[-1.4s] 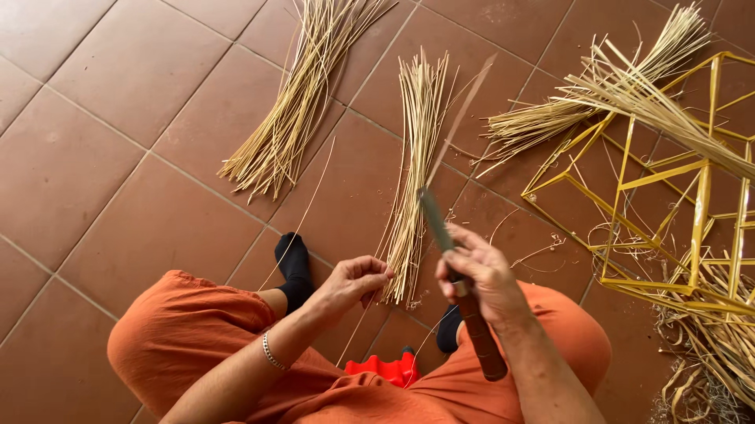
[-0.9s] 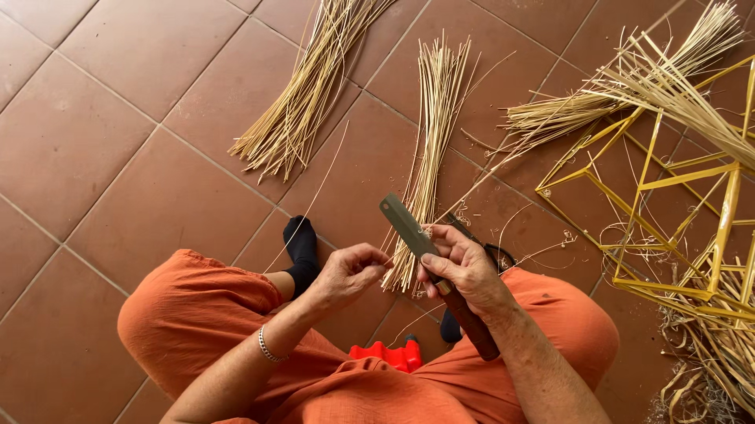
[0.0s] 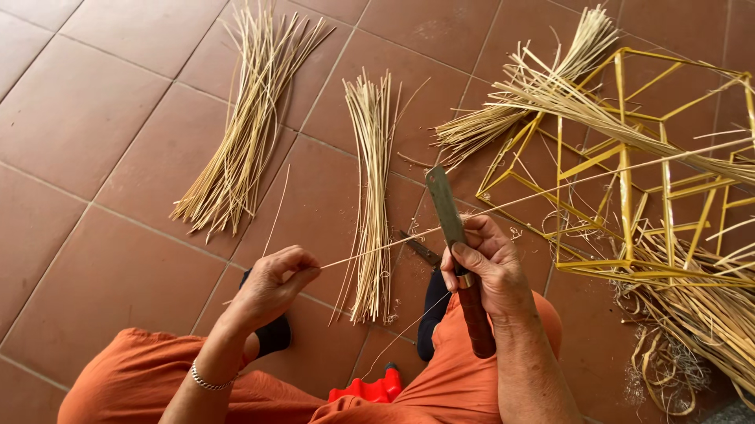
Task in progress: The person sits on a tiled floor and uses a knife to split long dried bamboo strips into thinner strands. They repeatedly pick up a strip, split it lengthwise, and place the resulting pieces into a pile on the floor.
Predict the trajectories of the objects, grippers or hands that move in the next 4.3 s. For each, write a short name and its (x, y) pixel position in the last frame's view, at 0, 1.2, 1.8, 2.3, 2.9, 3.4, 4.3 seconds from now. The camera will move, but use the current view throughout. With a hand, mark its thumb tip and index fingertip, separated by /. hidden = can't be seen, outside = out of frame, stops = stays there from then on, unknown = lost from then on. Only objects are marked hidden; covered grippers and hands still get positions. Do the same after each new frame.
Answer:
knife with wooden handle: (461, 264) (463, 265) (431, 281) (429, 277) (445, 267) (457, 262) (459, 259)
long thin bamboo strip: (519, 200) (368, 225) (465, 228) (480, 218) (466, 226) (413, 241) (422, 237)
left hand: (318, 270)/(316, 268) (325, 246)/(326, 241) (383, 258)/(384, 251) (386, 264)/(386, 259) (369, 267)/(369, 266) (327, 264)/(326, 263) (309, 262)/(314, 233)
right hand: (456, 245)/(454, 223) (462, 247)/(460, 213) (424, 265)/(419, 243) (423, 263)/(423, 246) (441, 250)/(443, 240) (455, 245)/(460, 234) (456, 240)/(460, 230)

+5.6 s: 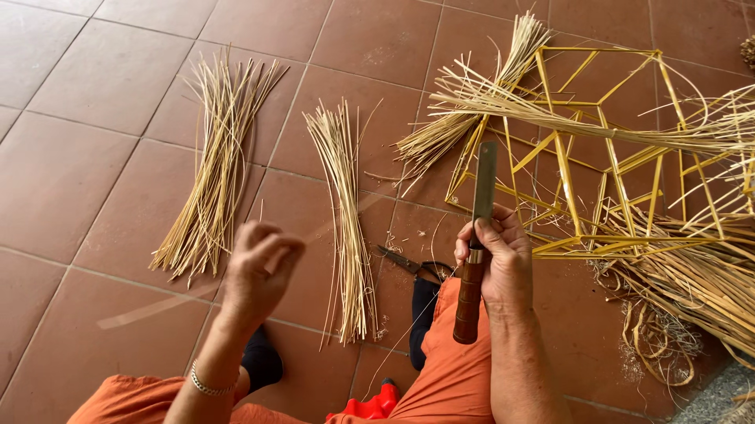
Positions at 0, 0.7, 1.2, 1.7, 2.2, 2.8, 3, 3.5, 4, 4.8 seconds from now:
knife with wooden handle: (477, 243) (401, 278) (413, 264) (401, 279) (416, 271) (429, 261) (436, 256) (399, 283) (417, 272) (450, 268)
long thin bamboo strip: (262, 264) (429, 175) (487, 179) (512, 172) (530, 153) (494, 191) (489, 199) (449, 208) (444, 223) (417, 247)
left hand: (305, 246)/(304, 244) (298, 245)/(298, 242) (343, 266)/(340, 256) (367, 270)/(371, 262) (358, 277)/(358, 270) (325, 287)/(325, 280) (313, 288)/(314, 283) (365, 273)/(368, 265) (349, 288)/(353, 284) (325, 294)/(328, 293)
right hand: (481, 221)/(481, 209) (392, 265)/(382, 229) (404, 250)/(398, 223) (391, 265)/(388, 247) (409, 253)/(407, 240) (423, 244)/(424, 232) (430, 239)/(431, 228) (392, 264)/(391, 253) (410, 257)/(411, 246) (442, 248)/(445, 238)

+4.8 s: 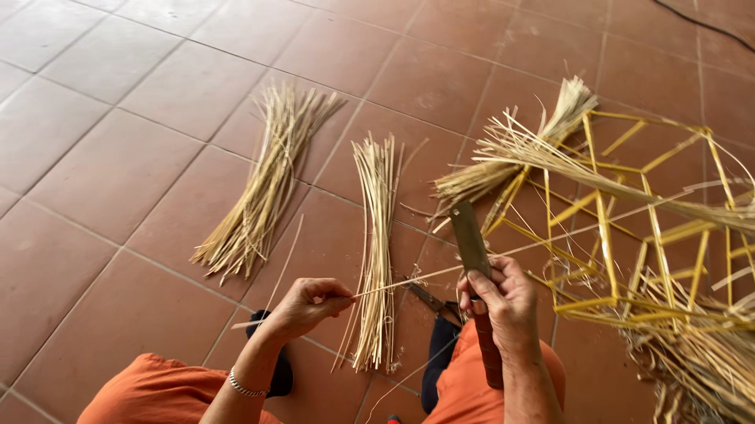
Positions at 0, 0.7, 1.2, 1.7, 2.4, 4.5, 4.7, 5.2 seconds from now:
knife with wooden handle: (479, 294) (456, 289) (471, 289) (492, 285) (528, 274) hidden (515, 212) (487, 260)
long thin bamboo strip: (448, 270) (412, 273) (359, 280) (316, 280) (75, 334) hidden hidden hidden
left hand: (353, 301)/(355, 301) (358, 293)/(358, 295) (311, 296)/(313, 295) (264, 293)/(268, 289) (141, 279)/(143, 281) (246, 199)/(238, 188) (255, 203)/(252, 205) (339, 269)/(325, 266)
right hand: (474, 273)/(478, 264) (454, 269)/(456, 261) (468, 269)/(471, 260) (490, 263)/(494, 256) (532, 257)/(530, 252) unknown

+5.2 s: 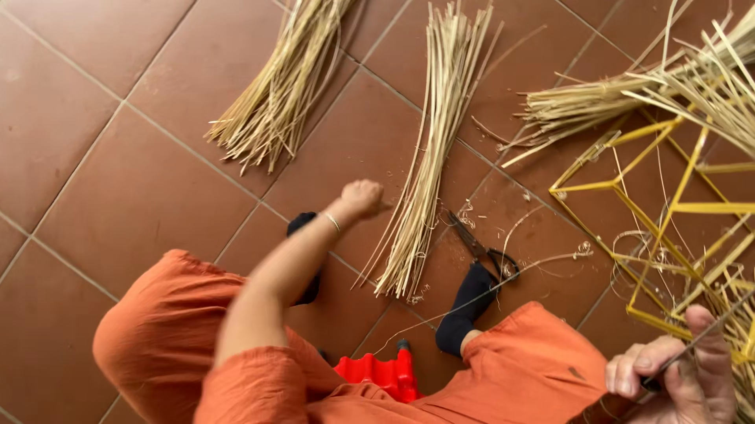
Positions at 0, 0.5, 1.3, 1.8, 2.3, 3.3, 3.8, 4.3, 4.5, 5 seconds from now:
knife with wooden handle: (655, 379) (659, 375) (664, 391) (657, 383) (647, 366) (514, 417) (473, 403) (424, 391) (431, 379) (462, 343)
bundle of pale bamboo strips: (429, 153) (441, 128) (447, 120) (402, 120) (394, 138) stops
long thin bamboo strip: hidden hidden hidden (397, 187) (390, 148) (428, 326) (429, 355) outside outside (558, 298)
left hand: (392, 203)/(375, 192) (408, 246)/(393, 216) (393, 177)/(400, 161) (348, 190)/(346, 162) (364, 207)/(364, 198) (369, 333)/(385, 322) (314, 358)/(326, 345) (330, 341)/(347, 311) (360, 326)/(365, 307) (411, 300)/(410, 285)
right hand: (681, 367)/(700, 315) (683, 366)/(707, 312) (685, 380)/(703, 346) (679, 369)/(702, 331) (667, 358)/(691, 318) (527, 399)/(517, 338) (476, 388)/(461, 322) (415, 380)/(407, 318) (422, 364)/(416, 306) (456, 321)/(457, 289)

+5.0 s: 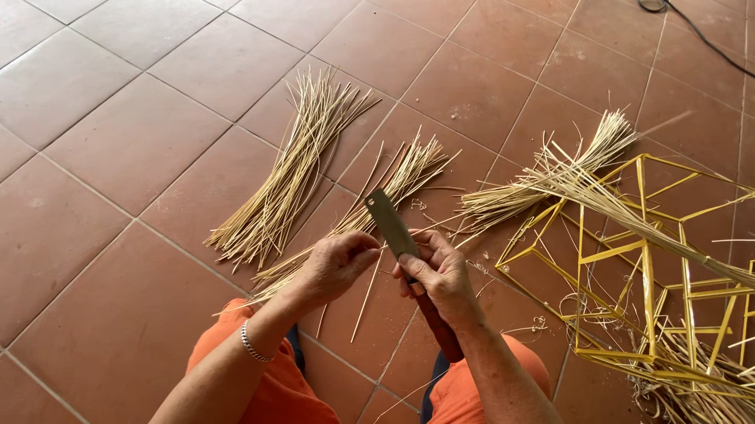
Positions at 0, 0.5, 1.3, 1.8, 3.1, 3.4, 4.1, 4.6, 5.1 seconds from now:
knife with wooden handle: (413, 276) (426, 271) (432, 271) (434, 277) (493, 270) (507, 272) (545, 275) (466, 251) (436, 259)
long thin bamboo strip: (454, 218) (556, 192) (569, 180) (588, 172) (390, 255) (352, 257) (374, 237) (429, 215) (347, 194)
left hand: (375, 254)/(374, 249) (388, 258)/(386, 257) (395, 263)/(395, 265) (394, 263)/(394, 265) (348, 265)/(349, 264) (324, 262)/(326, 261) (293, 236)/(297, 230) (350, 216)/(371, 213) (344, 192)/(359, 196)
right hand: (404, 254)/(402, 239) (419, 256)/(418, 243) (425, 255)/(426, 245) (426, 258)/(428, 244) (493, 249)/(498, 244) (509, 252)/(513, 244) (551, 252)/(558, 247) (474, 230)/(478, 228) (446, 240)/(449, 236)

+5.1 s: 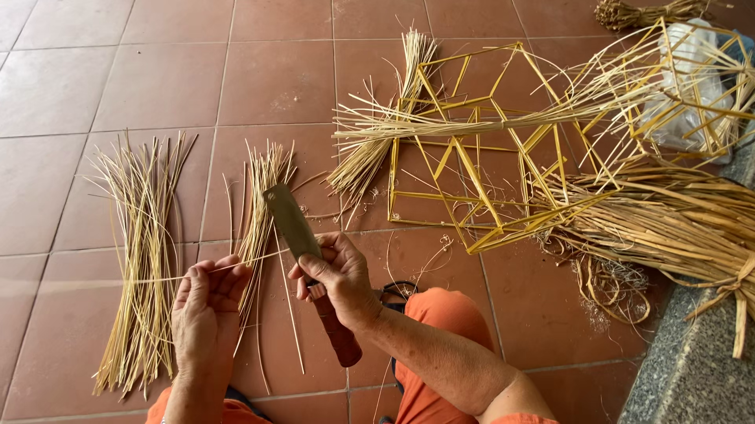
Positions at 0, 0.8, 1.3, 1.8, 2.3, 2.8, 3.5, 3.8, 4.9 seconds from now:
knife with wooden handle: (311, 276) (332, 306) (334, 297) (354, 267) (357, 259) (357, 260) (409, 228) (441, 210) (417, 200)
long thin bamboo strip: (177, 278) (319, 179) (413, 113) (432, 130) (416, 171) (328, 255) (223, 313) (77, 399) (106, 295)
left hand: (191, 269)/(210, 262) (284, 291)/(292, 282) (296, 306)/(305, 301) (279, 322)/(288, 322) (255, 322)/(258, 312) (255, 323)/(258, 320) (183, 344)/(188, 333) (143, 337)/(145, 330) (233, 302)/(220, 301)
right hand: (309, 254)/(311, 247) (314, 291)/(297, 262) (320, 283)/(313, 272) (346, 249)/(344, 240) (346, 243)/(347, 233) (348, 242)/(349, 233) (405, 207)/(407, 200) (439, 188)/(437, 182) (414, 180)/(413, 197)

